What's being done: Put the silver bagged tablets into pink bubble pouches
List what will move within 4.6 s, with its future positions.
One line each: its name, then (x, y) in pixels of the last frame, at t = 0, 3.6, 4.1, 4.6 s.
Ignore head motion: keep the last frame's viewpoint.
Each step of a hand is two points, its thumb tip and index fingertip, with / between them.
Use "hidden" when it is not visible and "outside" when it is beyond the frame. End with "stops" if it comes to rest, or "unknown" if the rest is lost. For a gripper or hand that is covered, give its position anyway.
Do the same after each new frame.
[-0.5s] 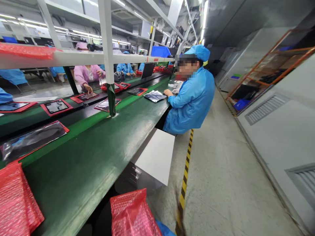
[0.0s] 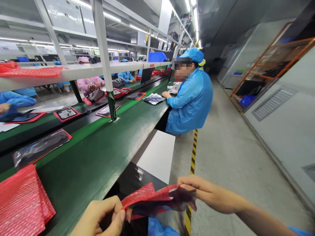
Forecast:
pink bubble pouch: (150, 198) (5, 222) stops
silver bagged tablet: (39, 148) (39, 148) (12, 156) (53, 133)
pink bubble pouch: (67, 136) (67, 136) (21, 141) (68, 126)
right hand: (176, 182)/(182, 198) (68, 147)/(71, 145) (26, 159)/(32, 158) (66, 140)/(68, 145)

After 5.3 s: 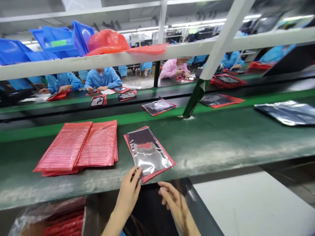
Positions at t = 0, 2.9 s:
silver bagged tablet: (147, 151) (180, 206)
pink bubble pouch: (157, 164) (137, 143)
left hand: (138, 180)/(141, 169) (147, 160)/(150, 159)
right hand: (161, 186)/(158, 181) (207, 204)/(205, 202)

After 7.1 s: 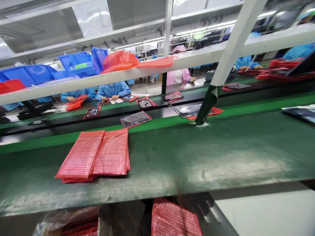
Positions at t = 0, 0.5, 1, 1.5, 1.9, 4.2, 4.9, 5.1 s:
pink bubble pouch: hidden outside hidden (158, 118) (112, 158) (142, 151) stops
silver bagged tablet: (135, 119) (135, 119) (135, 119) (135, 119) (135, 119) (174, 152) (171, 153) (171, 153)
pink bubble pouch: (147, 119) (147, 119) (147, 119) (147, 119) (147, 119) (186, 169) (180, 178) (182, 178)

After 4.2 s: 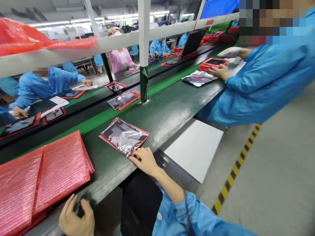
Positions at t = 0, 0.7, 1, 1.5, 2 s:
silver bagged tablet: (123, 136) (122, 138) (122, 137) (133, 137) (169, 142)
pink bubble pouch: (138, 144) (136, 154) (138, 153) (118, 146) (129, 149)
left hand: (87, 199)/(79, 193) (129, 163)/(128, 158) (129, 164)/(129, 160) (123, 159)/(122, 149) (129, 146)/(127, 140)
right hand: (132, 156)/(134, 158) (142, 140)/(146, 141) (143, 137)/(146, 141) (145, 138)/(147, 137) (188, 148)/(185, 146)

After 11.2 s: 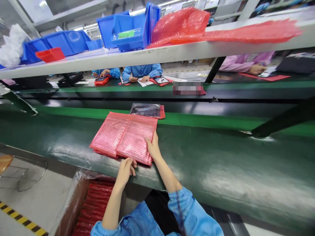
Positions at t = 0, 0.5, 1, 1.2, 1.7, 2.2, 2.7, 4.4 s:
silver bagged tablet: (146, 109) (146, 109) (146, 109) (146, 109) (146, 109) (136, 107) (150, 108) (277, 182)
pink bubble pouch: (162, 112) (162, 112) (162, 112) (162, 112) (162, 112) (149, 110) (158, 114) (188, 163)
left hand: (132, 157)/(135, 163) (123, 162)/(121, 160) (125, 125)/(123, 119) (124, 124)/(120, 118) (125, 127)/(121, 118) (118, 167)/(116, 159) (118, 166)/(118, 160) (176, 178)/(177, 168)
right hand: (146, 137)/(153, 127) (150, 136)/(157, 128) (130, 125)/(131, 118) (130, 126)/(131, 119) (138, 117)/(137, 112) (146, 108)/(148, 110) (157, 108)/(158, 110) outside

